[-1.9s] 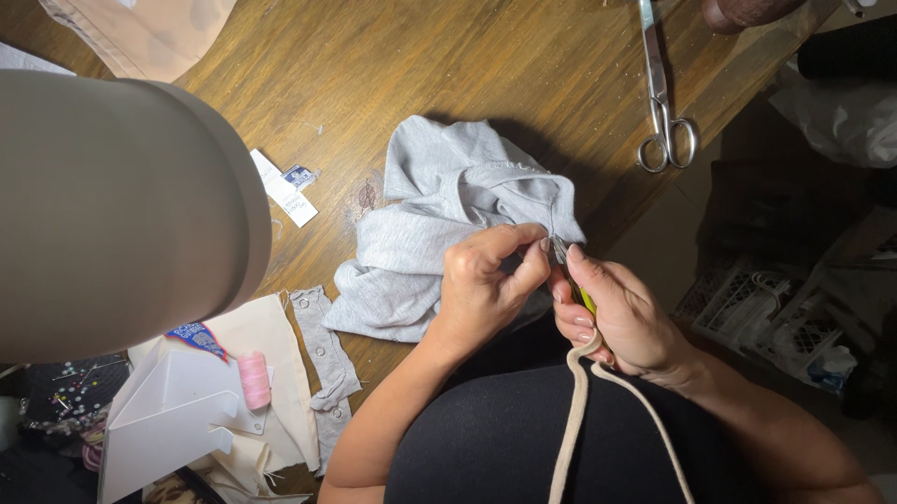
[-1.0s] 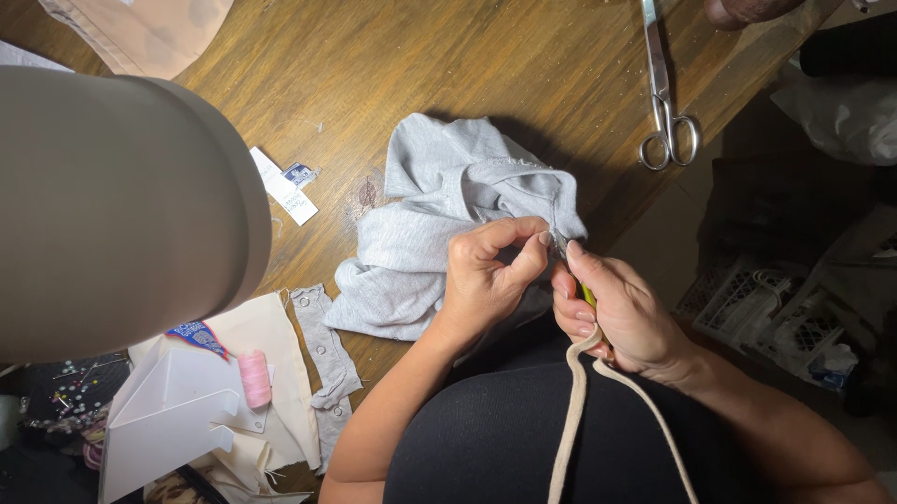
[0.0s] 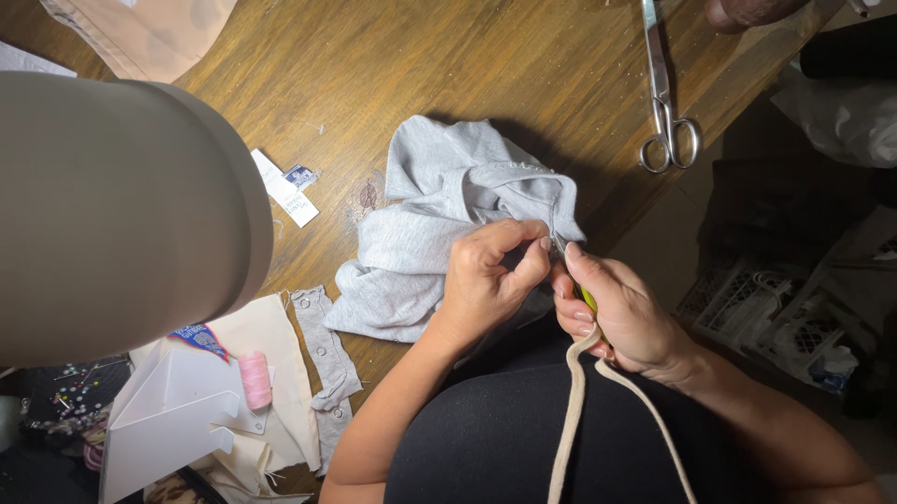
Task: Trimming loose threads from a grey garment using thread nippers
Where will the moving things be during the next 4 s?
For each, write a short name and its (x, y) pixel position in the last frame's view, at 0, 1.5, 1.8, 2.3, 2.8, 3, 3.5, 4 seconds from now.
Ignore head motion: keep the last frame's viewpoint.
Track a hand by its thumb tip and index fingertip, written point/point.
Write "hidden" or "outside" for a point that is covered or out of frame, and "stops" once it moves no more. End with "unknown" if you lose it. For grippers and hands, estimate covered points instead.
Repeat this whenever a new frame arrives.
yellow thread nippers: (576, 277) (599, 230) (635, 213) (588, 286) stops
right hand: (572, 243)/(557, 292) (557, 218)/(564, 220) (616, 214)/(606, 196) (591, 250)/(560, 289) (596, 251)/(563, 288) (590, 250)/(558, 286) (589, 248)/(558, 284) (587, 248)/(567, 284)

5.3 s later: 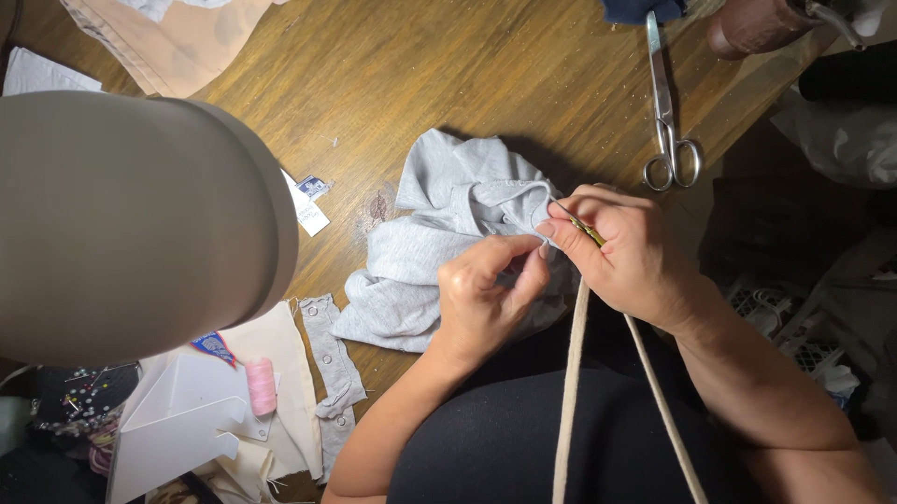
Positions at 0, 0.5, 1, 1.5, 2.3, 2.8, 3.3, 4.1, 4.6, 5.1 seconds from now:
grey garment: (453, 235) (458, 233) (464, 236) (464, 239) (464, 238) (463, 238) (460, 241) (453, 261) (437, 241) (442, 240)
yellow thread nippers: (583, 228) (648, 226) (596, 304) (593, 306) (593, 306) (595, 306) (612, 222) (564, 228) (569, 217) (578, 233)
left hand: (547, 249)/(543, 246) (547, 250)/(549, 262) (564, 254)/(564, 257) (568, 258)/(566, 263) (562, 257)/(563, 261) (564, 258)/(561, 265) (569, 284)/(565, 285) (432, 209)/(404, 172) (509, 264)/(494, 254) (510, 258)/(505, 251)
right hand: (546, 213)/(550, 223) (636, 228)/(617, 256) (599, 272)/(564, 308) (590, 269)/(565, 302) (581, 267)/(567, 304) (587, 270)/(572, 308) (570, 222)/(568, 220) (515, 249)/(517, 225) (520, 227)/(530, 206) (525, 246)/(534, 211)

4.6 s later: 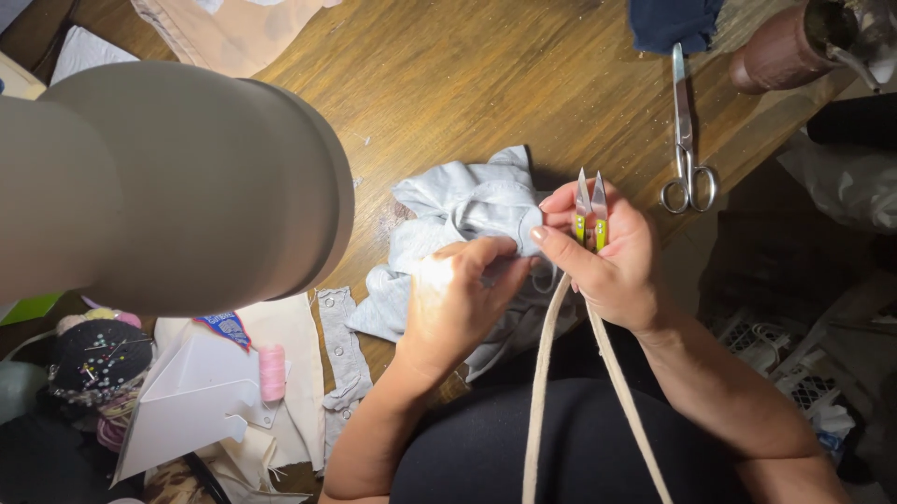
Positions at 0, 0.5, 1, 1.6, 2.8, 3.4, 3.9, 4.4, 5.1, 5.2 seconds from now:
grey garment: (460, 235) (467, 234) (472, 227) (474, 223) (473, 223) (475, 222) (477, 221) (476, 222) (472, 231) (486, 246)
yellow thread nippers: (590, 221) (599, 236) (628, 241) (582, 296) (582, 300) (582, 298) (584, 300) (582, 301) (598, 239) (604, 242)
left hand: (528, 263)/(514, 252) (531, 256)/(527, 248) (539, 255)/(536, 253) (546, 250)/(544, 250) (552, 252)/(547, 255) (551, 254)/(546, 260) (553, 257)/(547, 265) (555, 259)/(549, 267) (552, 286)/(546, 284) (536, 265)/(505, 226)
right hand: (542, 227)/(553, 209) (547, 245)/(558, 213) (591, 235)/(599, 212) (579, 262)/(561, 294) (573, 261)/(552, 292) (569, 261)/(548, 293) (573, 264)/(553, 300) (572, 261)/(550, 295) (561, 235)/(561, 243) (566, 233)/(561, 240)

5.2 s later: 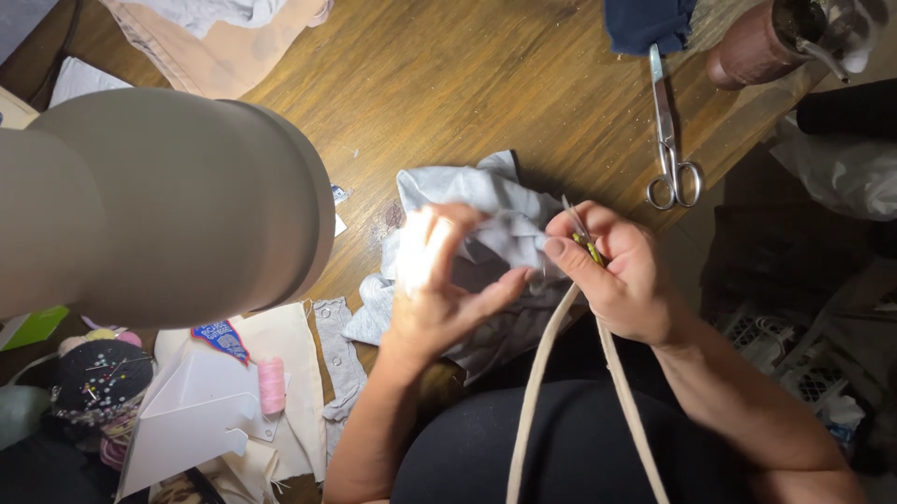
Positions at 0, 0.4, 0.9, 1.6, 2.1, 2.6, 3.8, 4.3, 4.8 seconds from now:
grey garment: (472, 252) (471, 255) (457, 236) (451, 239) (452, 245) (451, 246) (458, 245) stops
yellow thread nippers: (586, 242) (562, 257) (568, 251) (578, 262) (572, 249) (575, 244) (588, 304) stops
left hand: (520, 268)/(488, 231) (458, 237)/(465, 261) (513, 275)/(526, 218) (523, 277)/(518, 265) (515, 247)/(513, 236) (539, 274)/(519, 264) (549, 260)/(548, 257) (552, 258)/(551, 256) (559, 258)/(560, 261)
right hand: (549, 236)/(545, 242) (527, 272)/(524, 262) (528, 264)/(535, 227) (539, 265)/(530, 224) (533, 251)/(530, 210) (543, 246)/(542, 200) (594, 271)/(557, 310) (597, 267)/(564, 308) (587, 263)/(571, 309)

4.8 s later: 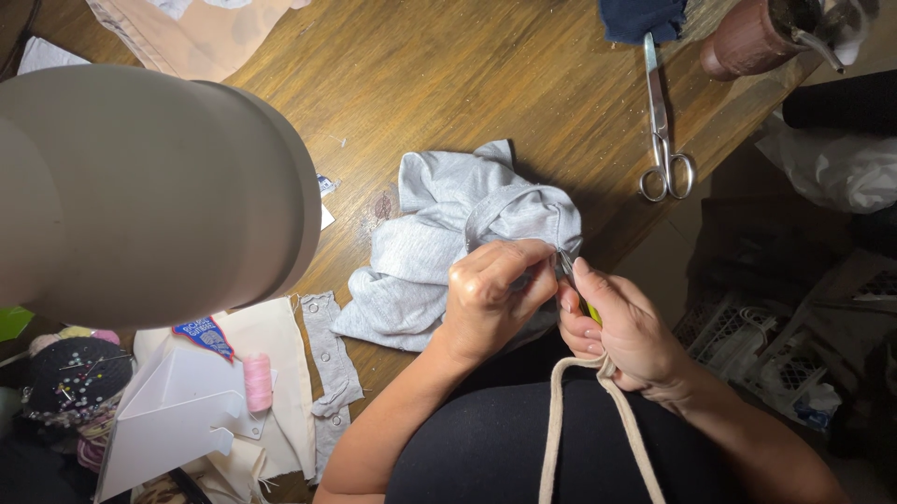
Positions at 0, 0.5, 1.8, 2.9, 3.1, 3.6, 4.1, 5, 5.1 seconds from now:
yellow thread nippers: (582, 294) (582, 292) (602, 260) (611, 251) (636, 278) (589, 308) (589, 302) stops
right hand: (579, 260)/(563, 306) (576, 259)/(566, 308) (571, 262)/(569, 260) (575, 250)/(577, 245) (649, 281)/(602, 300) (602, 282)/(563, 313) (592, 272)/(571, 315) stops

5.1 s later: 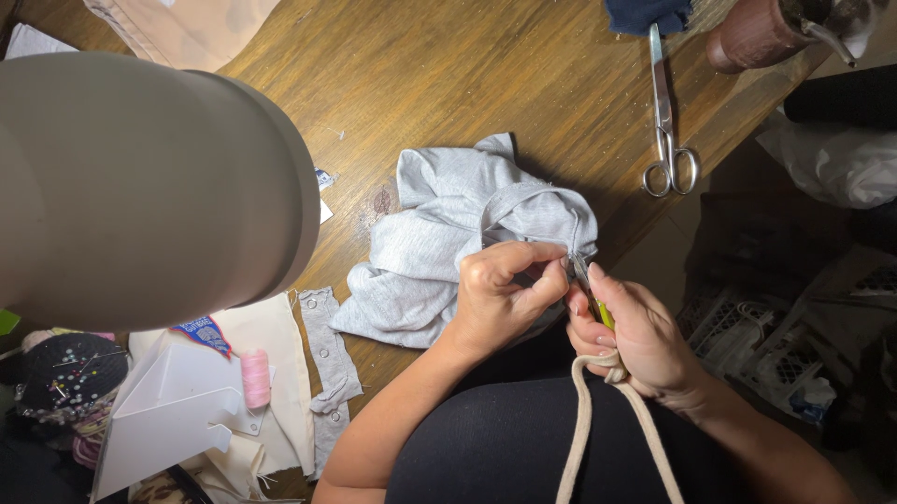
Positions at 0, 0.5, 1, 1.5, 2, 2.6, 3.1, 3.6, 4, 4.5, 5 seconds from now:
yellow thread nippers: (593, 297) (594, 299) (615, 252) (592, 249) (626, 262) (594, 302) (595, 302) (587, 284) (597, 290) (587, 287) (587, 293)
left hand: (561, 257)/(564, 256) (558, 259)/(560, 257) (550, 257)/(547, 259) (545, 266)/(543, 262) (550, 263)/(551, 265) (562, 264)/(560, 261) (564, 261)/(559, 263) (548, 256)/(550, 258) (555, 257)/(557, 257) stops
right hand: (593, 267)/(575, 309) (598, 268)/(572, 311) (581, 246)/(586, 246) (561, 248)/(559, 250) (635, 270)/(602, 265) (609, 268)/(582, 313) (607, 272)/(575, 307) (587, 258)/(573, 297) (599, 254)/(577, 298) (594, 262)/(572, 301) (590, 265)/(572, 308)

